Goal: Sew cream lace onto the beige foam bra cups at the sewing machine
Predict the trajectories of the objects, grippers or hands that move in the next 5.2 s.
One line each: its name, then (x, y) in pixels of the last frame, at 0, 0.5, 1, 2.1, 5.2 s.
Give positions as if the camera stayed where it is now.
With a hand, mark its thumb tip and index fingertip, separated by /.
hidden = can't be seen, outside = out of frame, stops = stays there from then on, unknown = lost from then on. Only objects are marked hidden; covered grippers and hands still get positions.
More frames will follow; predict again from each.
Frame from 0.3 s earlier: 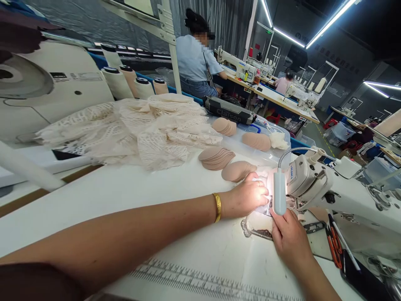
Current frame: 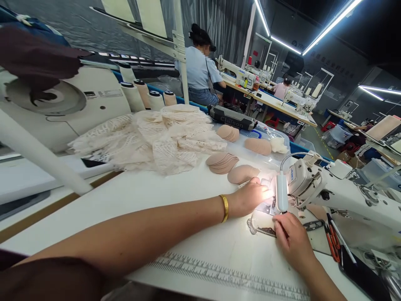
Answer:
beige foam cup with cream lace: (264, 197) (255, 198) (247, 219) (234, 208) (234, 208)
black thread snips: (314, 224) (310, 229) (272, 237) (303, 234) (314, 245)
left hand: (255, 197)/(260, 205) (245, 196)/(254, 204) (236, 215)/(255, 224) unknown
right hand: (278, 222)/(272, 220) (316, 231)/(305, 222) (271, 241)/(276, 250) (302, 241)/(303, 229) outside

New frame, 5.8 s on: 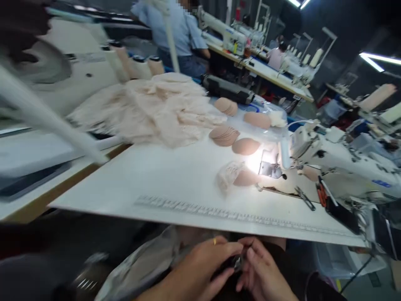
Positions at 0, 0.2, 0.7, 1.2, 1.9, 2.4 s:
small metal bobbin: hidden hidden (343, 193) (361, 147) (364, 142) (366, 144)
right hand: (251, 251)/(240, 246) (263, 250)/(254, 241) (348, 196)/(338, 190) (359, 154)/(356, 149) (357, 152)/(350, 148) (365, 155)/(370, 144)

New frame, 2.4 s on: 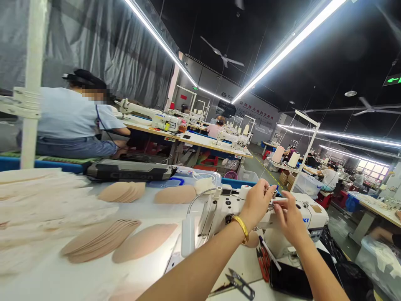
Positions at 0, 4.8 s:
left hand: (273, 185)/(269, 191) outside
right hand: (277, 204)/(278, 192) outside

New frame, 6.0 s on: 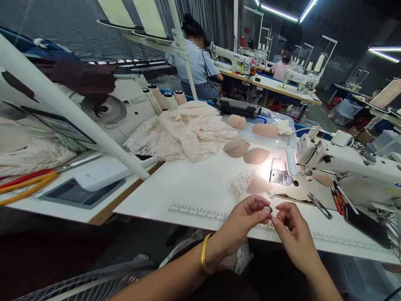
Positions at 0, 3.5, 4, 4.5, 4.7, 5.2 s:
pale beige foam cup: (279, 163) (279, 163) (279, 163) (283, 156) (274, 158) (272, 159)
right hand: (274, 217)/(274, 212) (295, 205)/(293, 205) unknown

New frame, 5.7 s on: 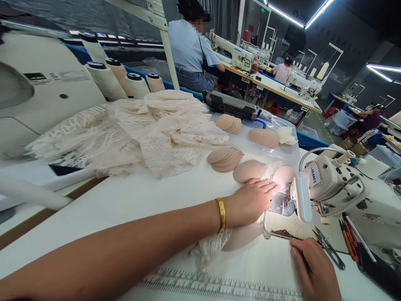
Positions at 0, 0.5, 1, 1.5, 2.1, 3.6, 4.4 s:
beige foam cup with cream lace: (232, 238) (253, 242) (279, 226) (280, 221) (280, 220) (282, 212) (280, 210)
left hand: (268, 204)/(277, 196) (245, 238)/(254, 229) (266, 213)/(263, 221) (272, 210)/(265, 212) (276, 214)/(273, 218) (281, 211)/(274, 214) (274, 209)/(273, 215)
right hand: (294, 255)/(288, 248) (290, 259)/(283, 254) (284, 227)/(277, 227) (286, 223)/(277, 219) (287, 224)/(277, 214) (290, 219)/(284, 224) (290, 222)/(280, 217)

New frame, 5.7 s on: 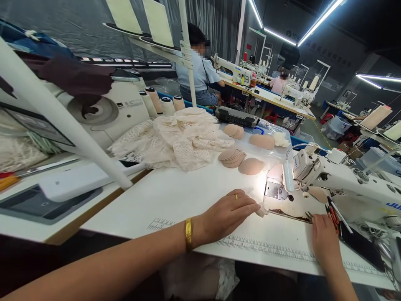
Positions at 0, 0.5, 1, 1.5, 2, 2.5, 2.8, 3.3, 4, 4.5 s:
beige foam cup with cream lace: (254, 201) (261, 214) (263, 216) (264, 219) (257, 229) (262, 228) (262, 227) (266, 225) (273, 213) (272, 223)
black thread snips: (311, 217) (278, 225) (280, 233) (325, 225) stops
left hand: (247, 209)/(262, 211) (253, 214)/(266, 218) (257, 215)/(266, 214) (260, 219)/(271, 220) (258, 220)/(261, 221) (266, 227)/(272, 216) (265, 212)/(267, 211) (265, 209)/(266, 207) (280, 232)/(288, 228) (255, 210)/(265, 221)
right hand: (314, 220)/(310, 221) (271, 224)/(274, 232) (269, 234)/(272, 240) (295, 225)/(294, 212) (264, 248)/(269, 232) (272, 227)/(277, 207) (270, 228)/(278, 208) (272, 225)/(281, 208) (278, 231)/(290, 201) (287, 206)/(275, 206)

